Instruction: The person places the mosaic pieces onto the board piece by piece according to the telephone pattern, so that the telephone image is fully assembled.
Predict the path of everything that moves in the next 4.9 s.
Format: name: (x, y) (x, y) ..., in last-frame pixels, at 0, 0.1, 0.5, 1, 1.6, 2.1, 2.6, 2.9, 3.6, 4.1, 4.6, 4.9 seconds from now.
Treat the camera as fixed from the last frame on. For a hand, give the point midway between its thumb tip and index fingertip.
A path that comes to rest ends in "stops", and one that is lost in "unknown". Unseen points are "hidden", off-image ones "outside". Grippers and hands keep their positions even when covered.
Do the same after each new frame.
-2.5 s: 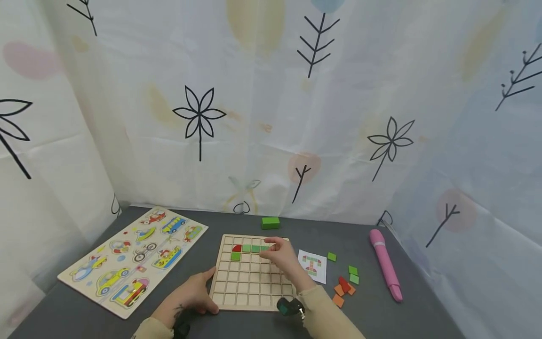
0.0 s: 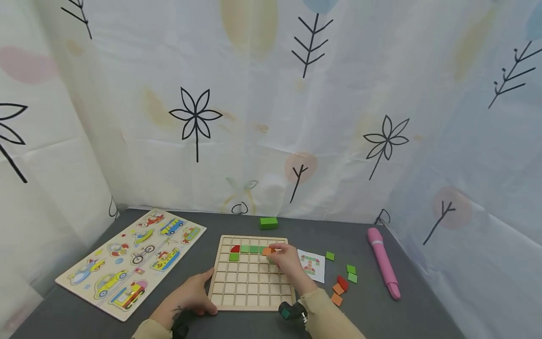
orange square tile: (268, 251) (262, 252) (257, 256) stops
orange square tile: (337, 299) (337, 299) (337, 299) (337, 299) (337, 299) (336, 299) (333, 299) (316, 286) (259, 264) (256, 265) stops
right hand: (267, 253) (262, 254) (255, 257) (254, 253) (305, 273) (338, 306) (336, 308) (317, 293) (260, 267) (255, 269) (255, 261) (280, 265)

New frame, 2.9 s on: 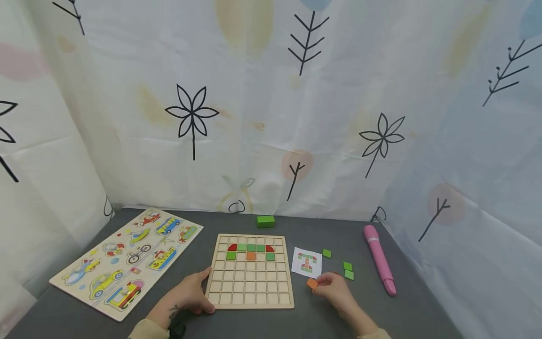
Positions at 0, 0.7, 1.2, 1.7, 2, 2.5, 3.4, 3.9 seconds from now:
orange square tile: (313, 283) (256, 263) (253, 264) stops
orange square tile: (335, 286) (335, 286) (335, 286) (335, 286) (335, 286) (334, 285) (332, 286) (306, 267)
right hand: (314, 291) (257, 266) (252, 267) (252, 259) (277, 263) (332, 287) (334, 295) (306, 274)

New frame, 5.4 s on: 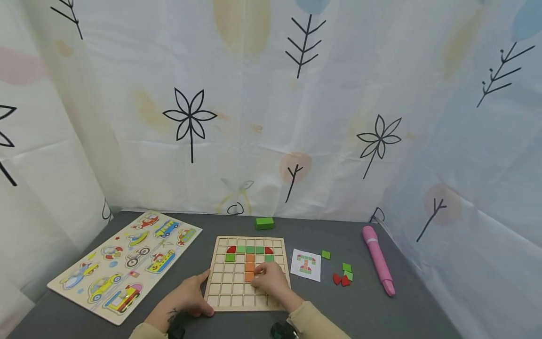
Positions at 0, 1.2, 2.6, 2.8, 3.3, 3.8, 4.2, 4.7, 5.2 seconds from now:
red quarter-circle tile: (336, 279) hidden hidden (328, 269) (272, 265) (261, 277) stops
right hand: (250, 282) (331, 277) (339, 290) (327, 277) (272, 267) (261, 279) (259, 281) (274, 271) (334, 274)

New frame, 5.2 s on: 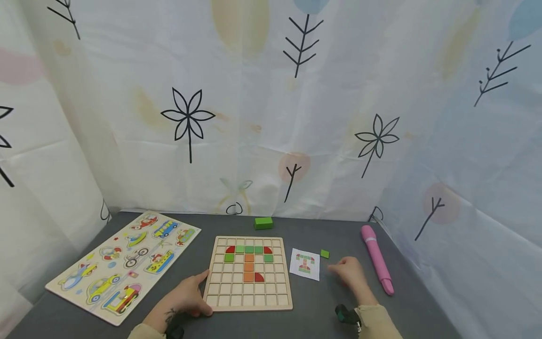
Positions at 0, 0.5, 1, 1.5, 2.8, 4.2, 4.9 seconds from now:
right hand: (333, 273) (346, 283) (340, 290) (338, 283) (239, 277) (342, 269) (350, 280)

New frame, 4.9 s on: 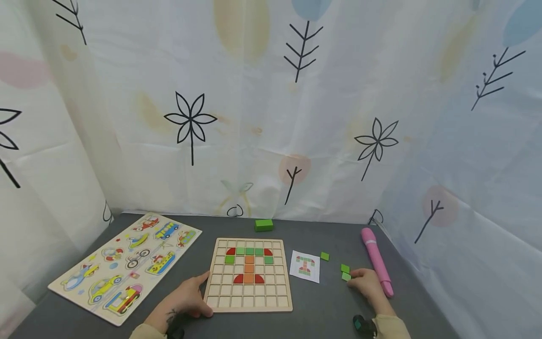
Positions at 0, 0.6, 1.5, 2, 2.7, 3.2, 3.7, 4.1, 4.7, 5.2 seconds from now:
light green square tile: (346, 277) (306, 267) (261, 288) stops
green square tile: (346, 268) (346, 268) (346, 268) (346, 268) (345, 268) (344, 268) (339, 261) (293, 256) (252, 283) (248, 288)
right hand: (350, 282) (307, 272) (261, 294) (270, 277) (342, 264) (346, 271) (338, 264) (290, 261) (248, 287) (245, 291)

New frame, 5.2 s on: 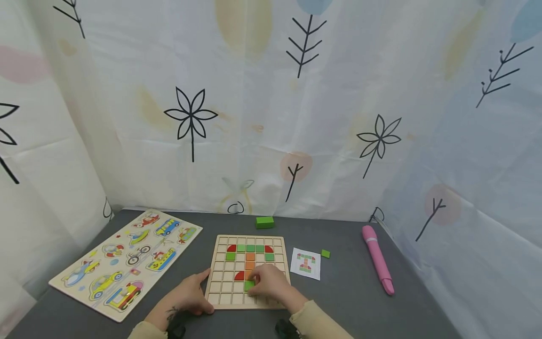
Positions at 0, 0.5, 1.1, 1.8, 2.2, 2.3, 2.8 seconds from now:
green square tile: (325, 253) (325, 253) (325, 253) (326, 251) (304, 240) (290, 243) (252, 272)
right hand: (246, 289) (285, 250) (324, 253) (328, 254) (303, 243) (289, 246) (248, 274)

